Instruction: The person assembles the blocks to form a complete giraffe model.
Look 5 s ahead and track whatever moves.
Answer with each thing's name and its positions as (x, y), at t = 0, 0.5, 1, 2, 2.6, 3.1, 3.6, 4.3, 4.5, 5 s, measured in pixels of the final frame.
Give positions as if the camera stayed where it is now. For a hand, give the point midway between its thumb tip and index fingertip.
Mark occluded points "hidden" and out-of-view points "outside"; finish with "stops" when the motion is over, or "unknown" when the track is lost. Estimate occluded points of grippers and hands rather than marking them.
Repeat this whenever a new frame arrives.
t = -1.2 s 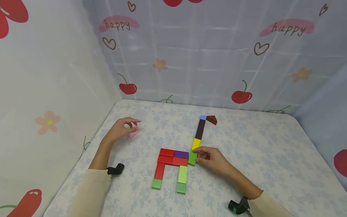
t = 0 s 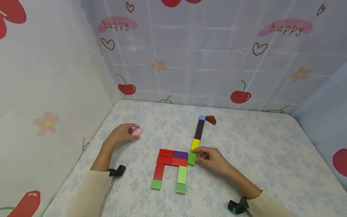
pink block: (137, 132) (137, 133) (139, 135) (140, 140) (144, 149) (146, 151) (151, 153) stops
left hand: (140, 133) (139, 134) (140, 137) (141, 142) (146, 151) (149, 154) (153, 154) stops

